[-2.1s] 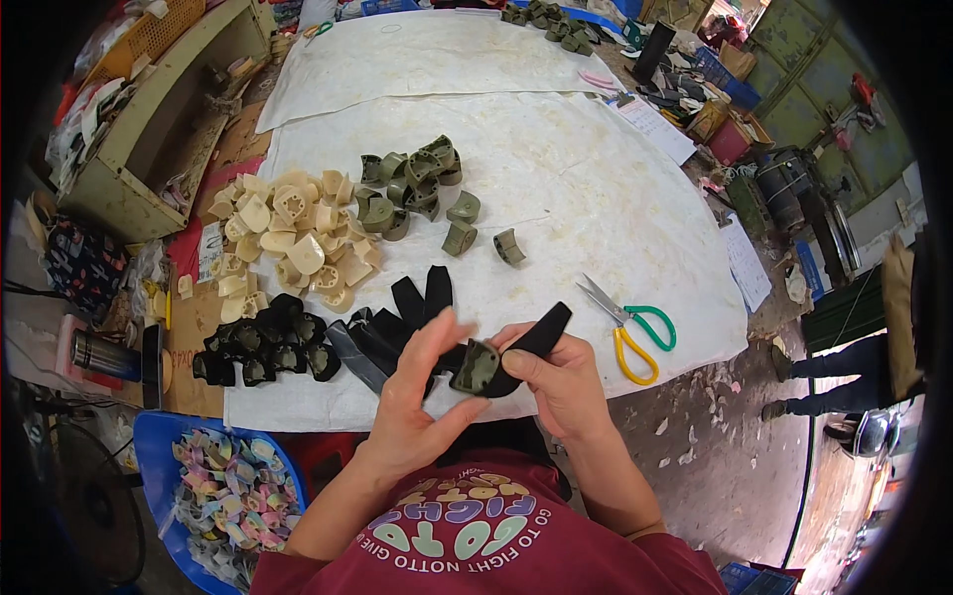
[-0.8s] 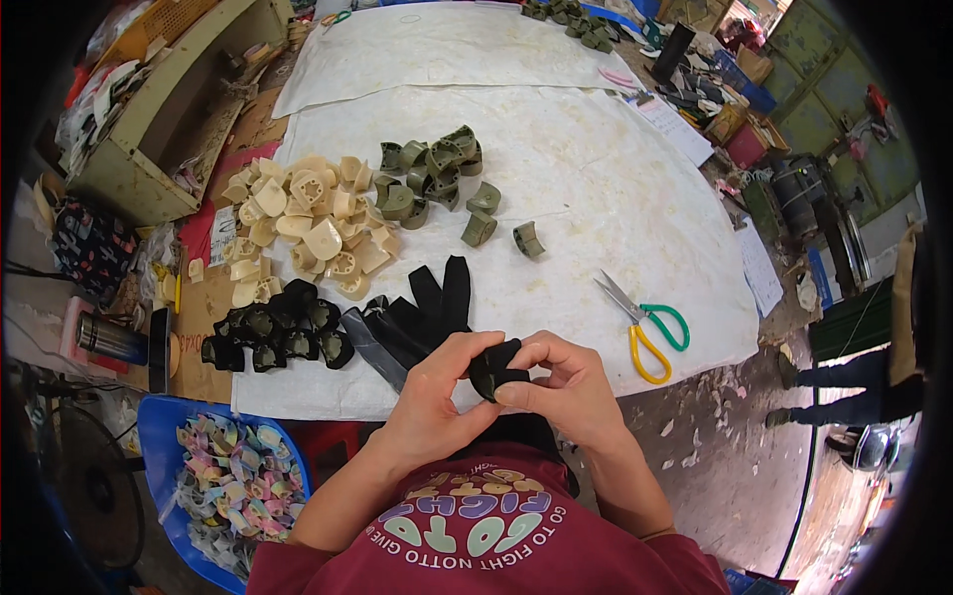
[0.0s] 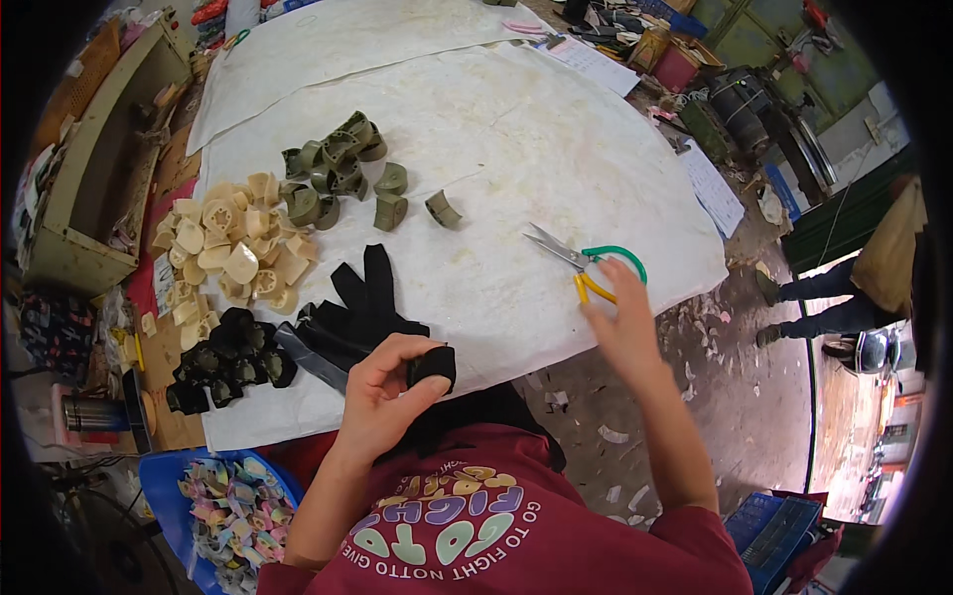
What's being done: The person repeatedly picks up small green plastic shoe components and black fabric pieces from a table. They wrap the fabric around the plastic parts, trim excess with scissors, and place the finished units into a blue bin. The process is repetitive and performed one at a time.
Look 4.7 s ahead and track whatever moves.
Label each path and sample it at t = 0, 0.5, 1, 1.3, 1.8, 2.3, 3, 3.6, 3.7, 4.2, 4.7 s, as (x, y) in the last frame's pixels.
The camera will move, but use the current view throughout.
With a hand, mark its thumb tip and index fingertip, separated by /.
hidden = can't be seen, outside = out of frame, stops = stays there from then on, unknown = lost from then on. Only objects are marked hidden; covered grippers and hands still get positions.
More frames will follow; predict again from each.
black fabric strip: (433, 367) (448, 375) (451, 370) (462, 383) (472, 383) (474, 385) (473, 386) (440, 382) (440, 380) (438, 372) (420, 388)
green and yellow scissors: (581, 263) (586, 264) (541, 399) (531, 406) (533, 408) (535, 408) (562, 274) (562, 262) stops
left hand: (443, 384)/(442, 354) (452, 386)/(463, 376) (453, 381)/(463, 383) (470, 404)/(475, 404) (478, 408)/(492, 402) (476, 407)/(491, 401) (481, 430)/(481, 368) (446, 412)/(442, 355) (445, 408)/(440, 355) (441, 410)/(432, 345) (400, 392)/(407, 348)
right hand: (584, 313)/(594, 275) (614, 301)/(613, 274) (562, 460)/(558, 394) (552, 469)/(551, 396) (553, 465)/(556, 402) (555, 459)/(558, 407) (585, 322)/(598, 288) (453, 405)/(461, 392) (450, 403)/(462, 389) (451, 405)/(466, 385) (433, 402)/(417, 351)

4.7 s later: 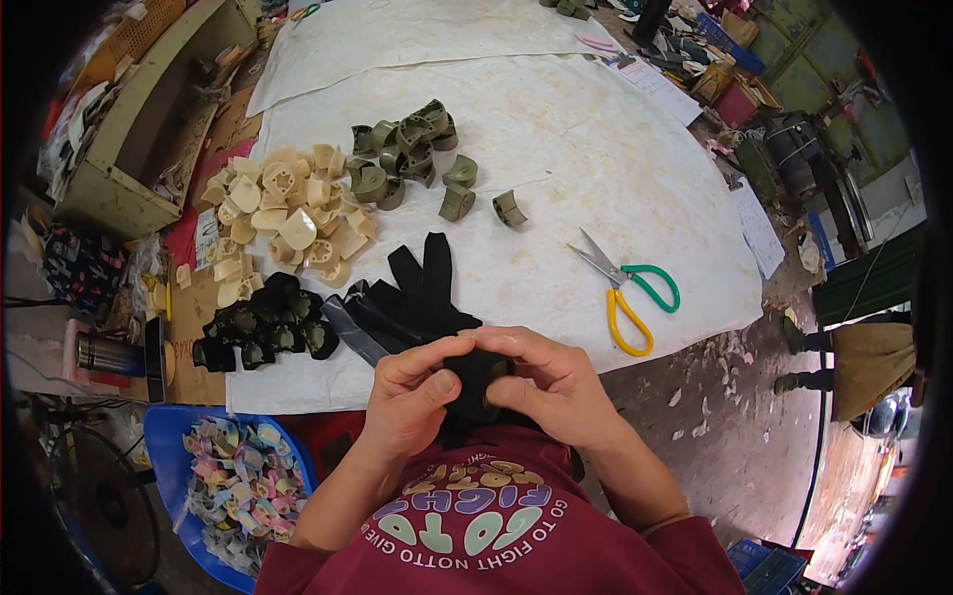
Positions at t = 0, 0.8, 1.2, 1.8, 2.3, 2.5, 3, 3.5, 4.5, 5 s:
green plastic heel piece: hidden (461, 339) (471, 325) (468, 329) (465, 334) (464, 336) (457, 327) (450, 318) (431, 363) (425, 330)
black fabric strip: (474, 379) (461, 361) (451, 340) (463, 352) (456, 350) (438, 341) (446, 329) (444, 351) (437, 370) (429, 344)
left hand: (454, 381)/(467, 338) (479, 369)/(453, 292) (481, 359)/(449, 275) (484, 382)/(443, 283) (472, 385)/(440, 292) (441, 372)/(424, 284) (464, 348)/(446, 299) (430, 365)/(428, 274) (372, 316)/(404, 276) (389, 297)/(404, 258)
right hand: (485, 395)/(477, 342) (478, 339)/(465, 313) (498, 315)/(455, 309) (470, 311)/(452, 314) (471, 323)/(449, 299) (466, 347)/(447, 293) (463, 343)/(454, 303) (459, 345)/(444, 291) (422, 375)/(403, 322) (430, 298)/(401, 300)

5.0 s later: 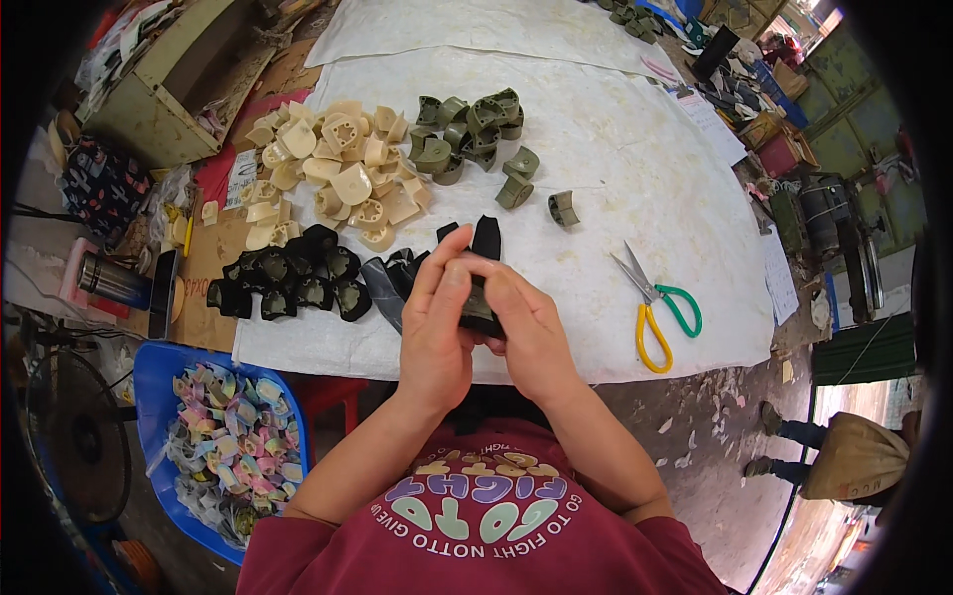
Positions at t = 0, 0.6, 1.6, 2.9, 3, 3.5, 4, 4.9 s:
black fabric strip: (479, 323) (452, 305) hidden hidden hidden hidden hidden hidden
green and yellow scissors: (649, 295) (649, 295) (554, 302) (593, 327) stops
black fabric strip: hidden hidden (492, 308) (484, 287) (470, 271) (478, 293) (508, 258) (473, 298)
gray-backed fabric strip: (384, 295) (384, 295) (384, 295) (384, 295) (384, 295) (277, 243) hidden hidden
left hand: (453, 268)/(467, 234) (405, 274)/(421, 254) (489, 332)/(501, 308) (360, 273)/(360, 242) (435, 303)/(426, 253) (258, 232)/(267, 230) (452, 328)/(465, 290) (462, 305)/(470, 276)
right hand: (493, 277)/(456, 274) (491, 311)/(485, 270) (558, 343)/(583, 305) (499, 301)/(495, 291) (488, 293)/(481, 284) (512, 295)/(507, 288) (548, 258)/(540, 249) (473, 298)/(474, 303)

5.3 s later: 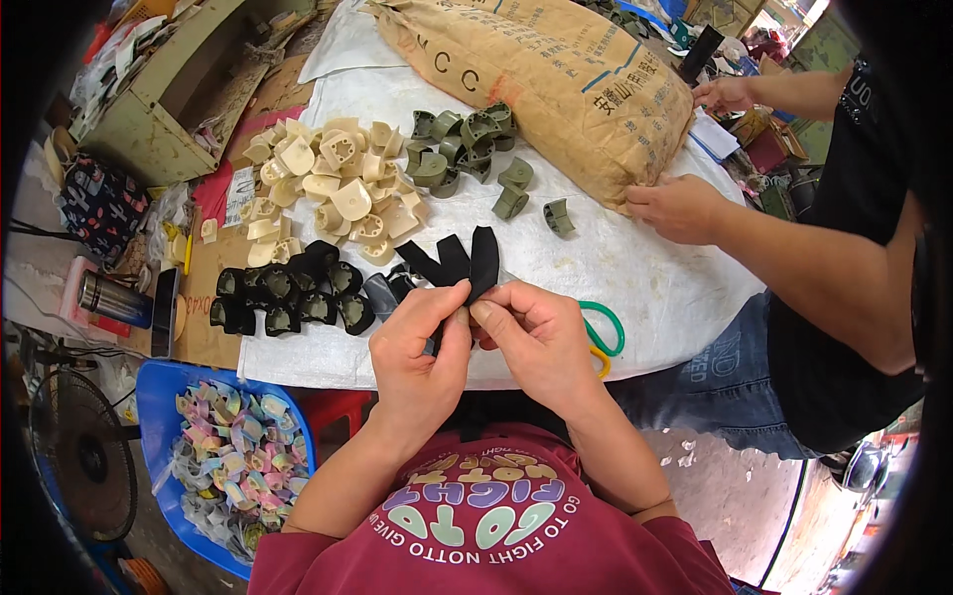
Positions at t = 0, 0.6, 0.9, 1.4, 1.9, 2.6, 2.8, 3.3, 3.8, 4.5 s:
black fabric strip: (472, 314) (471, 310) (471, 317) (469, 319) (468, 320) (462, 333) (459, 328) (455, 336) (446, 332) (419, 331)
left hand: (459, 312)/(471, 286) (457, 313)/(466, 285) (457, 320)/(464, 285) (459, 331)/(463, 283) (463, 344)/(455, 284) (464, 343)/(458, 273) (459, 336)/(461, 276) (439, 304)/(443, 283) (431, 309)/(434, 291) (402, 323)/(404, 308)
right hand: (481, 310)/(474, 314) (477, 311)/(481, 316) (478, 312)/(484, 317) (476, 312)/(488, 318) (474, 310)/(487, 316) (470, 309)/(483, 314) (471, 307)/(479, 310) (458, 307)/(455, 298) (451, 301)/(450, 305) (419, 313)/(422, 314)

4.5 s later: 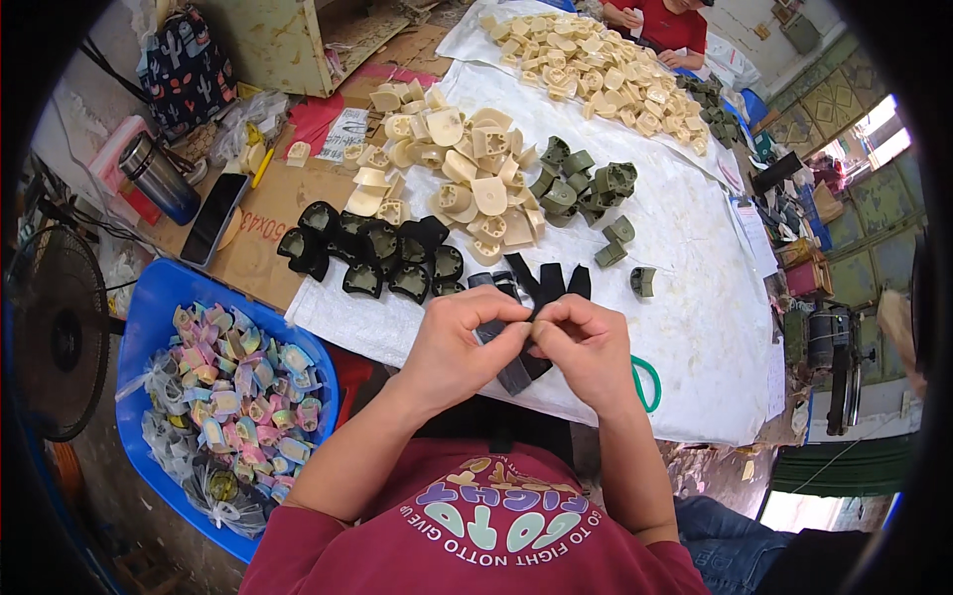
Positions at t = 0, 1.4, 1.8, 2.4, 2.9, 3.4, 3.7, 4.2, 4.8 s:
green plastic heel piece: (642, 281) (642, 281) (645, 291) (566, 315) (552, 333) (561, 339) (557, 329) (589, 363) (588, 350)
black fabric strip: (532, 342) (661, 358) (699, 373) (632, 346) (582, 360) (592, 365) (587, 351) (652, 360) (635, 361)
left hand: (520, 331)/(527, 317) (642, 355)/(658, 341) (647, 318)/(658, 304) (568, 317)/(570, 281) (554, 341)/(558, 291) (567, 366)/(576, 290) (567, 353)/(555, 271) (590, 390)/(594, 311) (594, 382)/(587, 310)
right hand: (536, 326)/(536, 328) (672, 346)/(660, 342) (711, 365)/(707, 359) (635, 353)/(634, 338) (589, 358)/(606, 296) (593, 359)/(614, 297) (597, 372)/(630, 323) (629, 372)/(616, 354) (610, 365)/(618, 348)

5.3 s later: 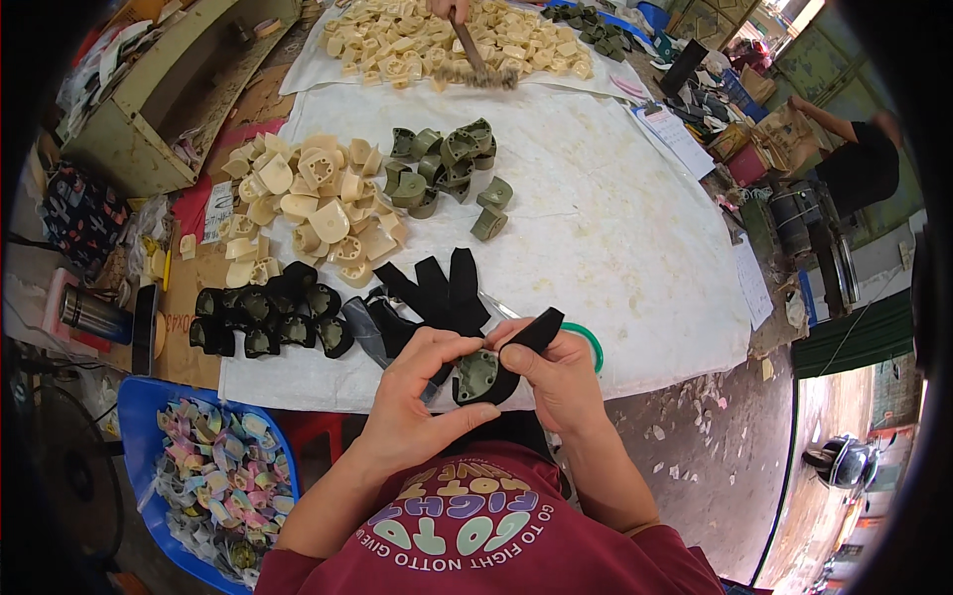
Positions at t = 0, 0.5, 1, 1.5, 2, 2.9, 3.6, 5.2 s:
green plastic heel piece: (476, 375) (459, 364) (476, 387) (447, 369) (464, 394) (461, 388) hidden (471, 330)
black fabric strip: (523, 351) (507, 363) (505, 388) (475, 387) (494, 389) (466, 363) (464, 362) (482, 341)
left hand: (490, 412)/(480, 345) (480, 396)/(467, 348) (488, 422)/(492, 363) (471, 391)/(461, 352) (493, 423)/(492, 373) (466, 403)/(469, 340) (464, 389)/(468, 340) (457, 355)/(446, 300)
right hand: (504, 356)/(503, 337) (487, 362)/(493, 344) (501, 367)/(497, 355) (499, 385)/(500, 373) (501, 370)/(500, 362) (477, 404)/(480, 386) (467, 385)/(473, 373) (473, 348)/(475, 304)

